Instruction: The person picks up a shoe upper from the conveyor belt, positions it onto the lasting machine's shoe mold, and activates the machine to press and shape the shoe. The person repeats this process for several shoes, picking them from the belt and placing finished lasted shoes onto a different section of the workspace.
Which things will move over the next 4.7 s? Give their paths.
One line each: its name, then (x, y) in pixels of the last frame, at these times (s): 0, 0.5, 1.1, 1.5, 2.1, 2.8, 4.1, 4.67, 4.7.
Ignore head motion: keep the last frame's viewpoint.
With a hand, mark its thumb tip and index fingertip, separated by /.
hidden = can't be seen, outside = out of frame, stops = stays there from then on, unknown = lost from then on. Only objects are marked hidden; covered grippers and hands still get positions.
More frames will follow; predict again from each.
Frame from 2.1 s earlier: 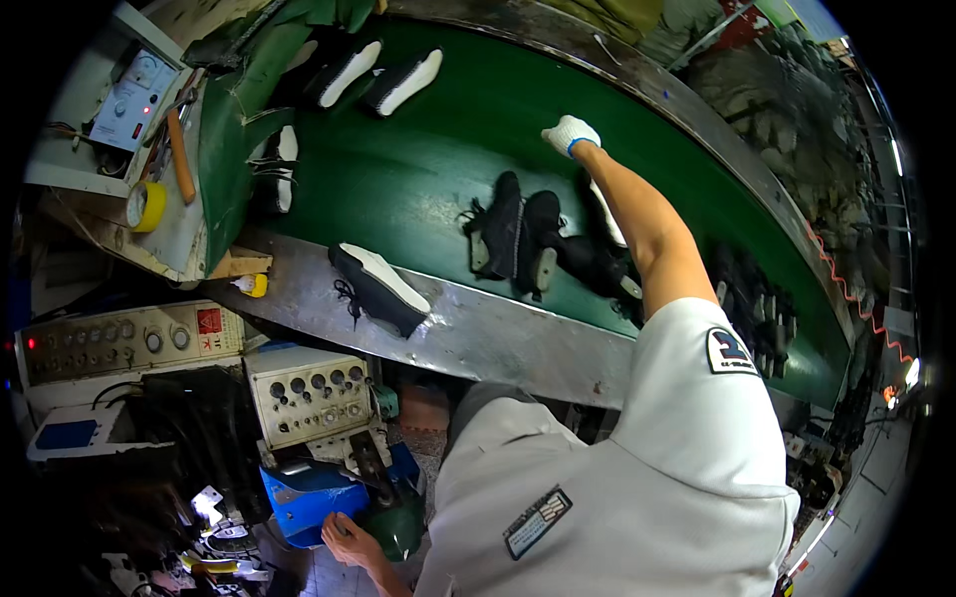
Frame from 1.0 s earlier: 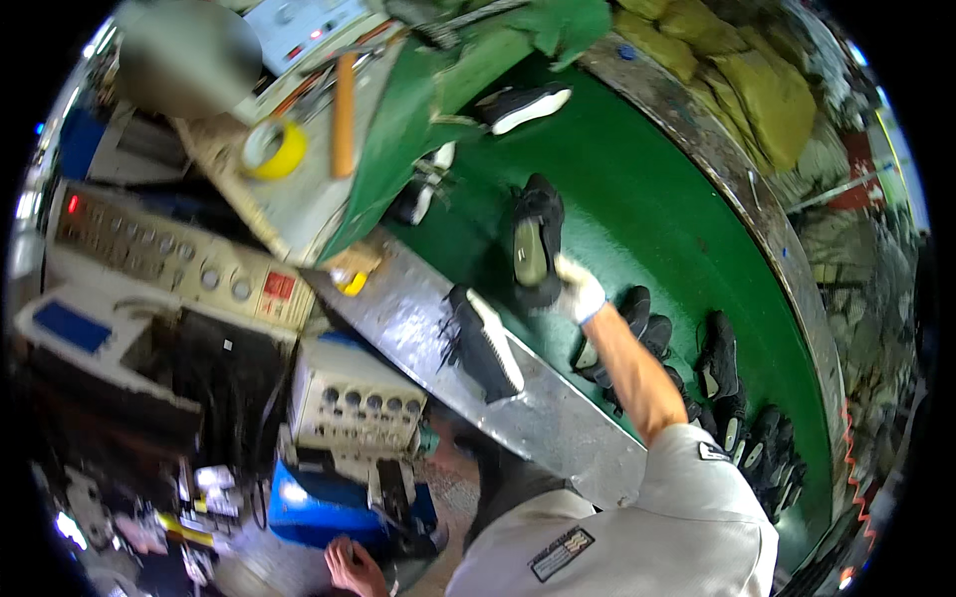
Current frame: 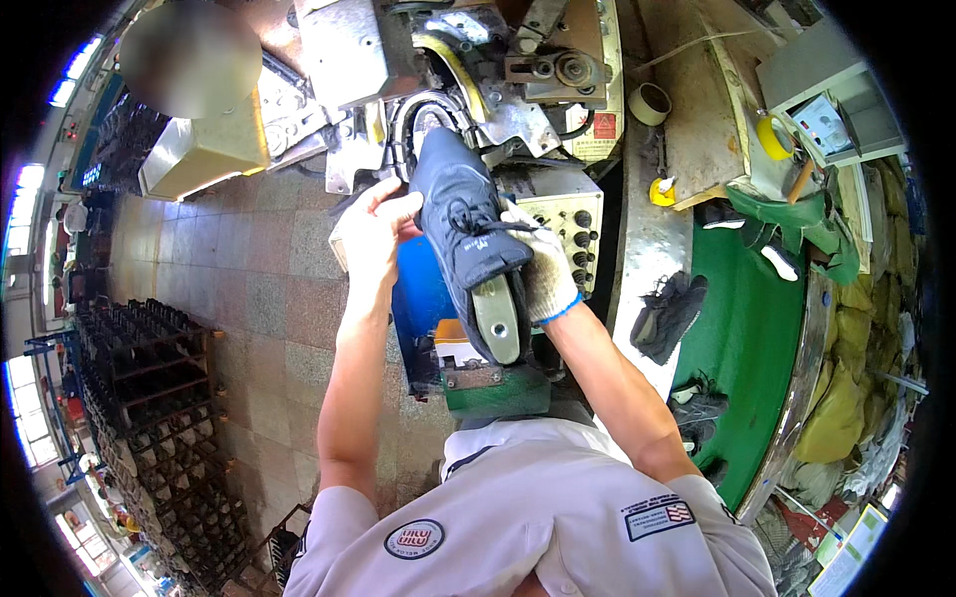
black shoe on a last: (469, 239) (439, 196) (440, 193) (440, 197) (440, 198) (444, 226) (396, 209) (422, 322) (422, 322)
black shoe on a last: (720, 216) (720, 216) (720, 216) (720, 216) (720, 216) (720, 216) (709, 313) (509, 277) (500, 275)
left hand: (417, 197)/(401, 184) (412, 206)/(439, 201) (409, 199)/(440, 204) (411, 195)/(450, 209) (398, 202)/(439, 211) (443, 215)/(402, 199) (393, 255)/(372, 207) (447, 207)/(451, 212) (440, 205)/(443, 212)
right hand: (511, 222)/(494, 201) (478, 189)/(480, 160) (482, 191)/(474, 178) (482, 193)/(476, 179) (494, 189)/(483, 213) (728, 311)/(716, 308) (719, 337)/(704, 312) (551, 271)/(532, 243) (545, 267)/(527, 240)

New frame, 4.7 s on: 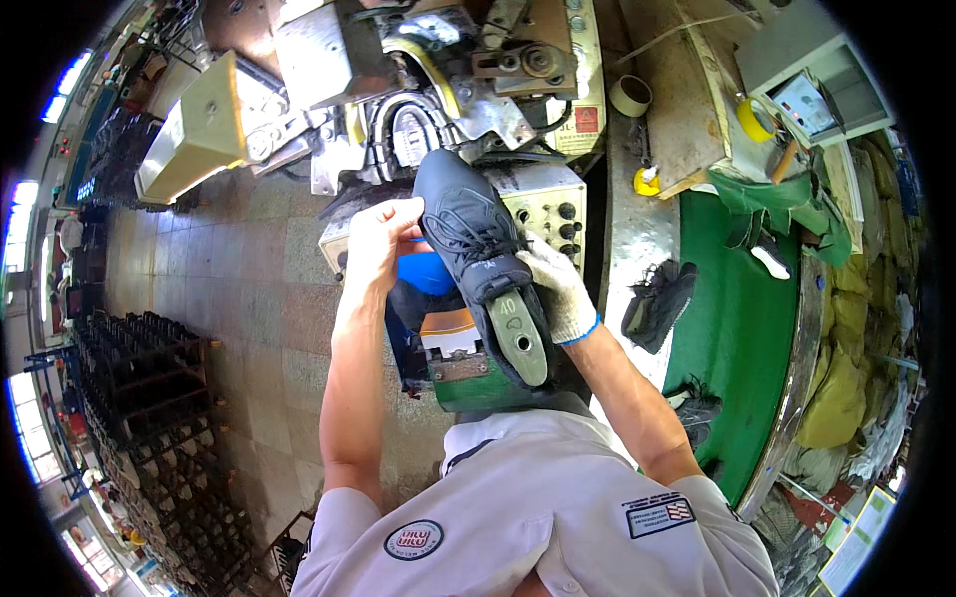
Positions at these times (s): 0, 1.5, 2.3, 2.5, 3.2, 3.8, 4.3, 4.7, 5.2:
black shoe on a last: (406, 313) hidden hidden hidden (421, 292) (356, 338) (632, 337) (717, 375) (717, 375)
black shoe on a last: (481, 264) (419, 191) (427, 196) (427, 201) (427, 201) (427, 201) (398, 183) (411, 189) (646, 362)
left hand: (419, 200)/(423, 207) (381, 195)/(425, 203) (390, 204)/(429, 217) (400, 251)/(411, 251) (432, 303)/(405, 298) (314, 357)/(303, 326) (428, 185)/(367, 165) (413, 197)/(397, 197) (646, 404)/(657, 354)
right hand: (524, 254)/(507, 229) (459, 188)/(447, 182) (464, 194)/(456, 196) (539, 209)/(507, 199) (608, 297)/(601, 284) (485, 421)/(508, 321) (666, 393)/(666, 386) (704, 381)/(718, 383) (683, 394)/(678, 372)

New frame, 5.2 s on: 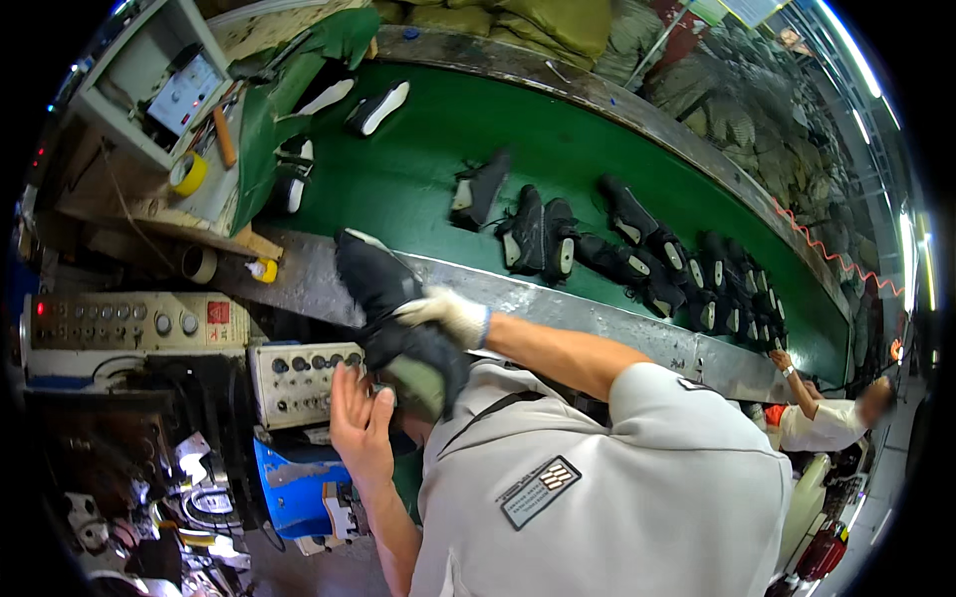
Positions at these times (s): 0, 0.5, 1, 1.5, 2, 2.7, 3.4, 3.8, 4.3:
black shoe on a last: (397, 325) (621, 207) (621, 207) hidden hidden hidden hidden hidden hidden
black shoe on a last: (378, 107) (378, 107) (378, 107) (385, 110) (324, 236) (258, 500) (238, 517) stops
left hand: (382, 394)/(343, 367) (302, 443)/(288, 442) (320, 479)/(323, 491) (322, 472)/(326, 485) (318, 467)/(325, 473) (238, 514)/(240, 511) (250, 532)/(247, 504) (248, 528)/(251, 503) (251, 522)/(258, 496)
right hand: (404, 316)/(390, 311) (637, 161)/(642, 171) (421, 133)/(440, 132) (374, 113)/(400, 115) (351, 215)/(322, 235) (245, 475)/(237, 466) (230, 485)/(224, 478) (230, 484)/(230, 483) (237, 480)/(245, 487)

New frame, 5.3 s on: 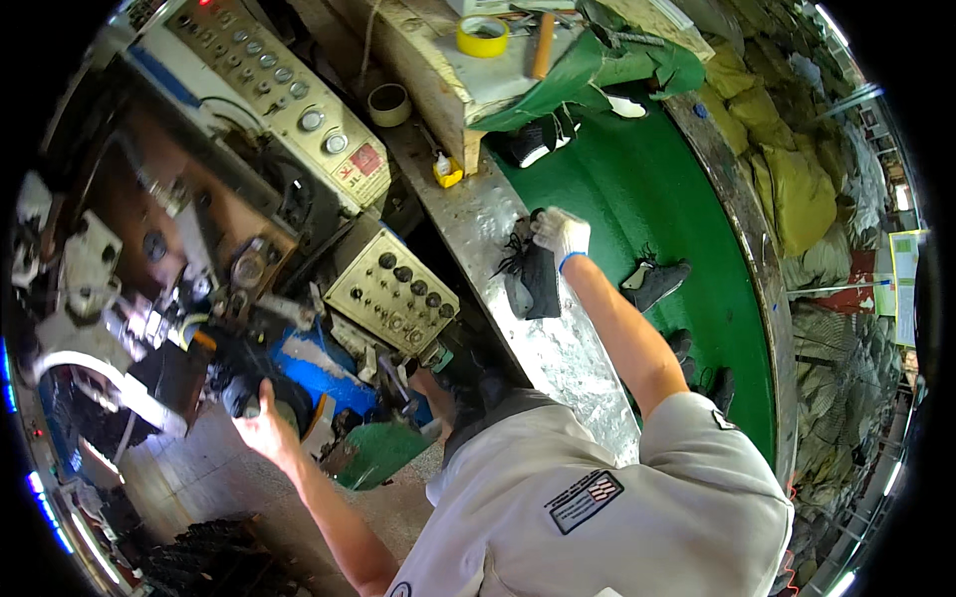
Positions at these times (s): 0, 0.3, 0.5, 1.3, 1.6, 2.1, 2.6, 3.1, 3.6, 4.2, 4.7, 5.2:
black shoe on a last: (261, 391) (257, 399) (246, 395) (241, 366) (288, 449) (288, 449) (288, 449) hidden hidden (341, 404) (335, 475) (384, 434)
black shoe on a last: (524, 146) (524, 146) (538, 155) (525, 242) (379, 344) (260, 391) (228, 375) (235, 370) (235, 374) (242, 393) stops
left hand: (263, 384)/(243, 384) (255, 402)/(244, 410) (252, 399)/(239, 402) (274, 398)/(245, 387) (290, 373)/(290, 352) (233, 363)/(236, 359) (224, 373)/(234, 357) (251, 364)/(267, 348) (255, 364)/(274, 352) (377, 415)/(345, 420) (346, 490)/(340, 479) (276, 452)/(278, 448)
right hand: (555, 210)/(547, 209) (544, 169)/(547, 177) (541, 143)/(553, 154) (558, 245)/(523, 233) (417, 314)/(399, 316) (285, 356)/(276, 341) (259, 342)/(254, 322) (269, 335)/(267, 332) (276, 326)/(276, 327) (417, 330)/(415, 314) (396, 366)/(390, 346) (390, 372)/(374, 358)

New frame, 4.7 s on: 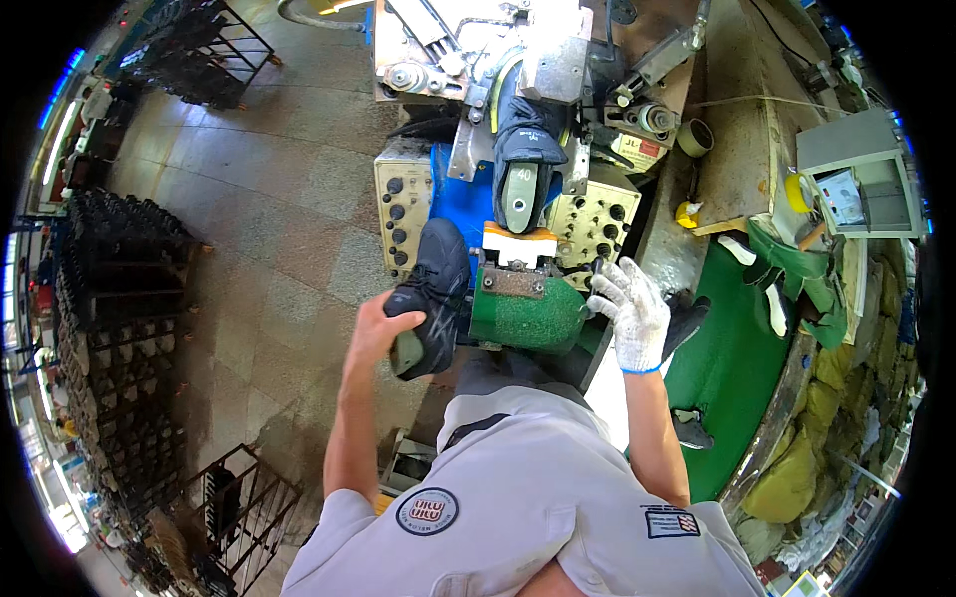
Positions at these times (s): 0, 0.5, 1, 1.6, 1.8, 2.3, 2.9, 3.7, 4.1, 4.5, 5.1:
black shoe on a last: (429, 296) (630, 314) (661, 473) (673, 463) (673, 463) (673, 463) hidden hidden hidden hidden hidden
black shoe on a last: (526, 146) (526, 146) (524, 143) (710, 375) (696, 415) (671, 479) (664, 464) hidden hidden hidden hidden
black shoe on a last: (774, 307) (774, 307) (774, 307) (774, 307) (774, 307) (774, 307) (774, 307) (771, 323) (763, 319) (707, 302) (577, 215)
left hand: (420, 318)/(416, 302) (473, 219)/(462, 218) (518, 166)/(505, 164) (676, 407)/(687, 359) (633, 335)/(637, 308) (550, 292)/(548, 272) (517, 291)/(511, 281) (558, 293)/(558, 282) (545, 307)/(540, 295) (622, 250)/(614, 241) (524, 153)/(522, 155)
right hand: (641, 281)/(624, 263) (665, 282)/(644, 261) (694, 435)/(683, 449) (724, 378)/(710, 353) (714, 422)/(707, 401) (681, 495)/(668, 492) (711, 466)/(708, 479) (772, 306)/(764, 315) (763, 328)/(759, 318) (719, 307)/(707, 289) (619, 202)/(603, 182)

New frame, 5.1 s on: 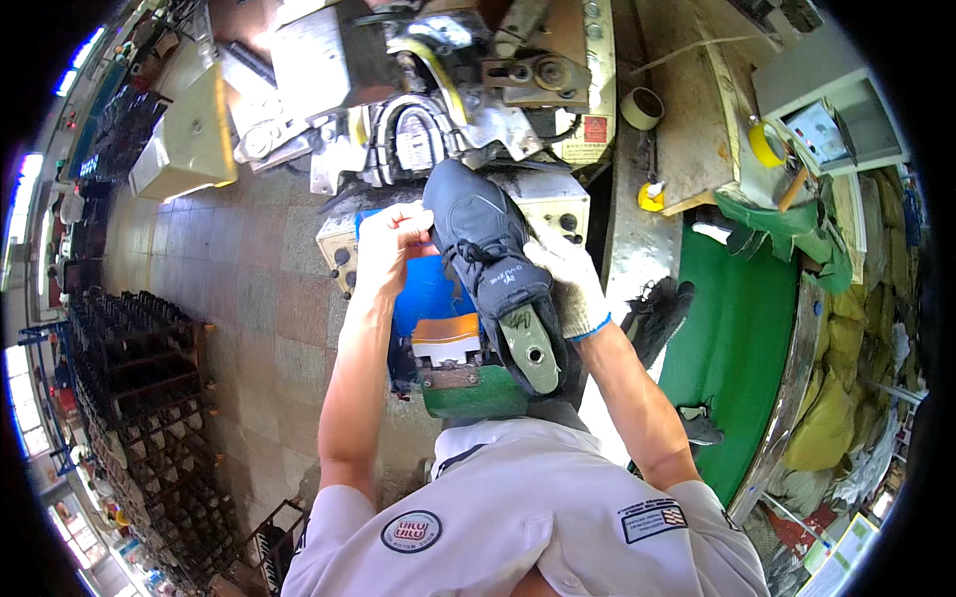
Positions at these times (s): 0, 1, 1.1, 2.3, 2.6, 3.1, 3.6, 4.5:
black shoe on a last: (493, 272) (418, 202) (417, 203) (422, 207) (423, 236) (419, 214) (375, 254) (437, 282)
black shoe on a last: (714, 228) (714, 228) (714, 228) (714, 228) (714, 228) (714, 228) (699, 235) (550, 290)
left hand: (428, 216)/(429, 216) (375, 202)/(416, 201) (375, 202)/(417, 201) (384, 201)/(418, 204) (370, 222)/(395, 222) (421, 234)/(392, 211) (365, 248)/(338, 235) (398, 271)/(399, 234)
right hand: (534, 247)/(520, 220) (455, 186)/(449, 177) (454, 186)/(448, 178) (453, 189)/(447, 202) (518, 209)/(500, 208) (708, 290)/(701, 285) (701, 220)/(701, 235) (577, 284)/(559, 265)

